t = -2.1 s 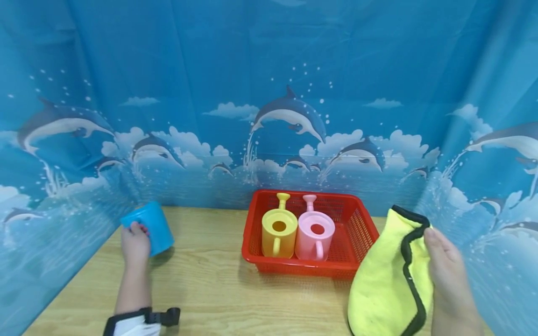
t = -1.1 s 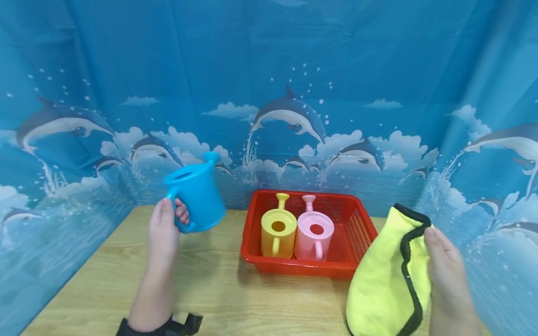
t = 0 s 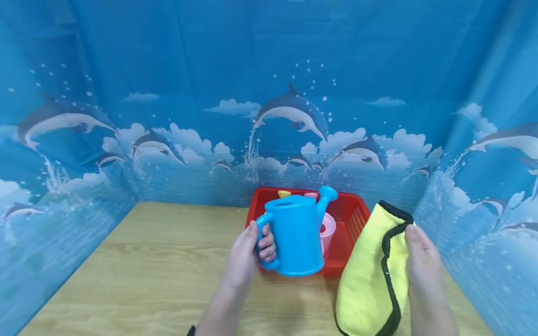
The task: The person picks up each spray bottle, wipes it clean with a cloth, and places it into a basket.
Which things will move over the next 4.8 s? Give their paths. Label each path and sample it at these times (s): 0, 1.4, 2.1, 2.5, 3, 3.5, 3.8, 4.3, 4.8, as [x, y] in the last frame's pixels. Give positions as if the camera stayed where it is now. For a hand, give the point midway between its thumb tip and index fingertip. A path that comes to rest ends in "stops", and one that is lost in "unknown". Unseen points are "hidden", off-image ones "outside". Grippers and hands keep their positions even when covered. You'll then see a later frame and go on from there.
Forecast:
blue watering can: [297, 236] [304, 244] [290, 238] [289, 237] [288, 247] [285, 235] [283, 232] [280, 243] [281, 236]
yellow cloth with black trim: [374, 273] [324, 244] [317, 260] [308, 268] [306, 250] [299, 281] [295, 277] [302, 259] [300, 276]
left hand: [260, 226] [292, 253] [268, 238] [267, 238] [266, 239] [251, 234] [251, 236] [262, 241] [251, 235]
right hand: [411, 225] [303, 262] [296, 279] [296, 272] [285, 247] [288, 282] [283, 271] [283, 232] [289, 250]

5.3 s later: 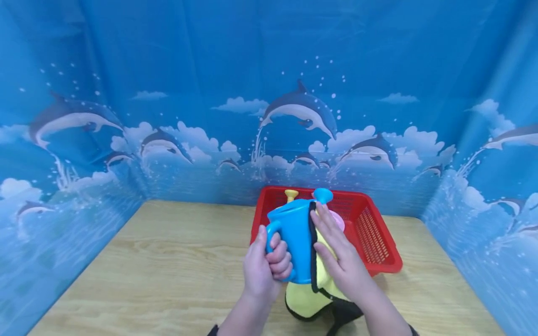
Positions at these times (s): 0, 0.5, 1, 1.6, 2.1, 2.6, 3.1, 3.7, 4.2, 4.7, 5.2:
blue watering can: [297, 241] [293, 238] [283, 226] [301, 237] [290, 228] [295, 229] [301, 232] [302, 234] [319, 241] [307, 234] [299, 228]
yellow cloth with black trim: [318, 278] [318, 264] [312, 287] [328, 272] [319, 280] [322, 287] [323, 286] [328, 293] [327, 292] stops
left hand: [263, 237] [260, 236] [244, 231] [260, 238] [244, 237] [248, 240] [251, 245] [247, 244] [265, 243] [256, 241] [248, 238]
right hand: [310, 230] [306, 213] [311, 239] [321, 209] [318, 223] [325, 214] [328, 198] [334, 221] unknown

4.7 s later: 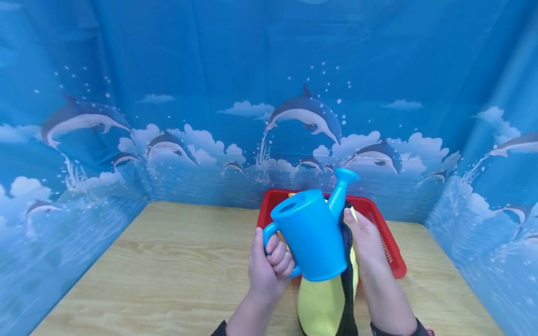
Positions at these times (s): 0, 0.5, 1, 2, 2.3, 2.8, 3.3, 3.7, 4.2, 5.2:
blue watering can: [312, 236] [304, 231] [320, 242] [303, 230] [301, 226] [297, 224] [288, 224] [288, 227] [285, 229] [290, 233]
yellow cloth with black trim: [331, 294] [330, 291] [342, 292] [351, 267] [356, 268] [361, 267] [362, 267] [365, 267] [367, 267] [337, 264]
left hand: [261, 242] [254, 240] [266, 244] [271, 246] [274, 248] [286, 254] [291, 260] [291, 261] [289, 260] [303, 270]
right hand: [339, 211] [331, 222] [354, 201] [392, 216] [400, 216] [401, 217] [403, 217] [408, 216] [408, 216] [319, 207]

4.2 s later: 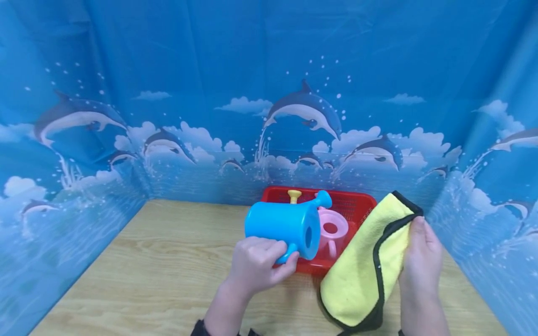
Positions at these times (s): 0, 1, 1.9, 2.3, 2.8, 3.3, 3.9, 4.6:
blue watering can: [283, 228] [289, 232] [285, 251] [285, 255] [281, 246] [283, 253] [284, 261] [282, 258]
yellow cloth with black trim: [367, 265] [337, 263] [332, 275] [330, 275] [330, 278] [329, 271] [328, 266] [335, 277]
left hand: [288, 259] [303, 269] [305, 282] [301, 281] [292, 276] [300, 288] [293, 283] [285, 286]
right hand: [409, 214] [319, 205] [274, 227] [267, 228] [292, 237] [276, 234] [268, 232] [287, 237]

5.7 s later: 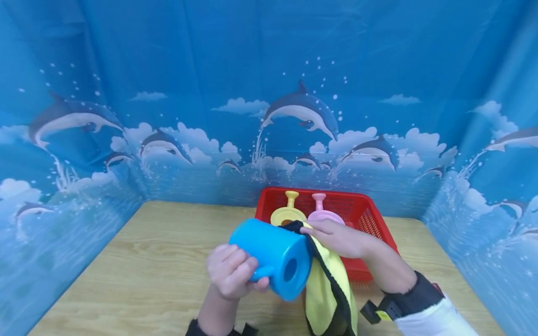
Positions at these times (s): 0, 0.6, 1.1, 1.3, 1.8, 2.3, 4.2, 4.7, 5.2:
blue watering can: [271, 256] [268, 257] [282, 262] [286, 265] [276, 259] [288, 264] [260, 239] [281, 233] [333, 223]
yellow cloth with black trim: [327, 280] [325, 294] [344, 282] [340, 275] [338, 280] hidden [375, 266] [403, 262] [428, 258]
left hand: [260, 274] [251, 273] [266, 286] [277, 293] [261, 280] [280, 284] [228, 224] [245, 219] [306, 222]
right hand: [300, 238] [304, 255] [295, 245] [290, 234] [305, 235] unknown

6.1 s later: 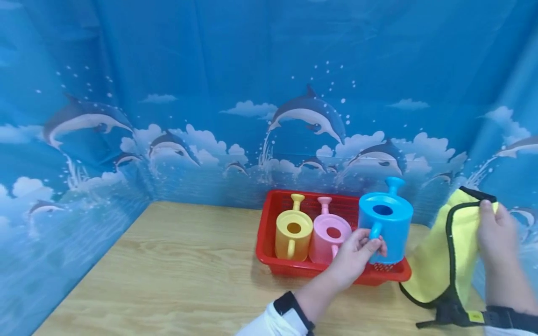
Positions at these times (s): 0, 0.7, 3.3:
blue watering can: [386, 227] [378, 228] [366, 232]
yellow cloth with black trim: [447, 250] [431, 255] [418, 283]
left hand: [380, 239] [382, 243] [363, 247]
right hand: [478, 205] [444, 211] [399, 247]

